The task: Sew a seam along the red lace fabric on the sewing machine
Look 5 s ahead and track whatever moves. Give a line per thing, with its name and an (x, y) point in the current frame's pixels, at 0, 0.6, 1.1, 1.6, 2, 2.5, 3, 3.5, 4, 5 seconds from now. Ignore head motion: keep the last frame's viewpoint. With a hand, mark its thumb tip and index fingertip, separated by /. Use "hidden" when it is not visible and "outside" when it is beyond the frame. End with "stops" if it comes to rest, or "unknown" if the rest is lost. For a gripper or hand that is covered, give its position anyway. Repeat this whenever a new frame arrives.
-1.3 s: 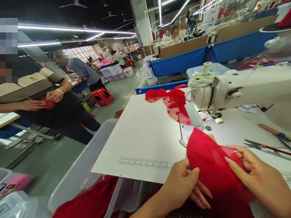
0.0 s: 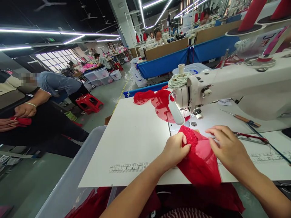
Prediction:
red lace and mesh fabric piece: (200, 157) (200, 160) (201, 156) (198, 154) (199, 153) (201, 153) (201, 153) (201, 154) (201, 152) (203, 149)
left hand: (189, 146)/(184, 144) (183, 140)/(183, 139) (177, 132)/(180, 133) (175, 126)/(174, 129) (178, 127)/(182, 128) (190, 140)/(184, 127) (189, 141)/(184, 128) (188, 141)/(184, 127) (193, 145)/(185, 125) (195, 148)/(187, 131)
right hand: (211, 136)/(205, 134) (192, 138)/(185, 137) (197, 135)/(186, 134) (198, 135)/(187, 135) (199, 134)/(188, 134) (198, 133)/(186, 131) (197, 132)/(187, 131) (197, 131)/(188, 131) (197, 131)/(189, 132) (200, 132)/(189, 132)

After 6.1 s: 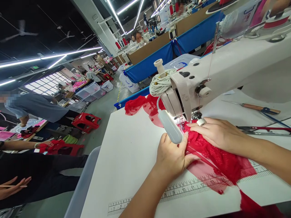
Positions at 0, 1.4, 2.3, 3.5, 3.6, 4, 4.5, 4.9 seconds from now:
red lace and mesh fabric piece: (212, 156) (211, 157) (209, 155) (209, 154) (210, 155) (207, 152) (205, 151) (205, 150)
left hand: (203, 158)/(188, 133) (206, 163)/(191, 139) (203, 163)/(190, 139) (205, 163)/(191, 140) (203, 163)/(191, 139) (201, 158)/(189, 138) (197, 155)/(186, 137) (193, 152)/(184, 137)
right hand: (199, 131)/(191, 132) (208, 134)/(196, 138) (200, 133)/(189, 133) (208, 133)/(194, 139) (208, 133)/(194, 139) (203, 134)/(195, 138) (203, 133)/(192, 135) (202, 131)/(192, 133)

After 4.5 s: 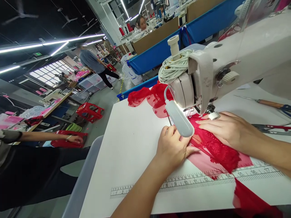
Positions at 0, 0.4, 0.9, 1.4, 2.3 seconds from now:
red lace and mesh fabric piece: (211, 147) (211, 145) (207, 148) (200, 134) (195, 139)
left hand: (201, 150)/(191, 131) (198, 147)/(189, 131) (169, 113)/(173, 110) (159, 100)/(154, 94) (196, 159)/(197, 162)
right hand: (211, 128)/(198, 130) (210, 126)/(198, 128) (212, 127)/(193, 126) (209, 127)/(193, 127) (209, 141)/(202, 143)

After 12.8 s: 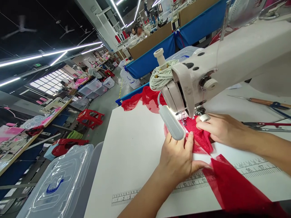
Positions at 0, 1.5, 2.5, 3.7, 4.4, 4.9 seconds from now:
red lace and mesh fabric piece: (195, 133) (189, 124) (191, 128) (188, 127) (186, 125) (185, 124)
red fabric piece: (234, 188) (224, 187) (226, 186) (226, 183) (225, 179) (223, 177)
left hand: (219, 172)/(192, 133) (179, 135)/(187, 136) (191, 142)/(192, 142) (213, 160)/(191, 134) (218, 164)/(190, 132) (219, 161)/(192, 132)
right hand: (213, 128)/(207, 133) (197, 134)/(193, 137) (206, 133)/(201, 139) (205, 130)/(202, 135) (204, 127)/(194, 129) (203, 133)/(193, 137)

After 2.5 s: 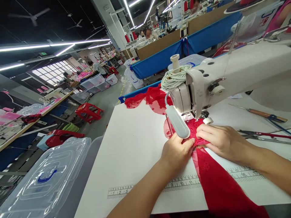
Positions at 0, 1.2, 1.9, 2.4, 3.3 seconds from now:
red lace and mesh fabric piece: (192, 130) (189, 128) (187, 127) (187, 126) (184, 124)
red fabric piece: (222, 185) (222, 182) (221, 179) (220, 177) (217, 175)
left hand: (192, 143)/(192, 144) (211, 160)/(192, 135) (215, 165)/(191, 134) (217, 162)/(193, 133) (214, 162)/(191, 132)
right hand: (206, 136)/(201, 141) (205, 134)/(202, 138) (204, 130)/(195, 132) (203, 136)/(194, 138) (201, 133)/(192, 135)

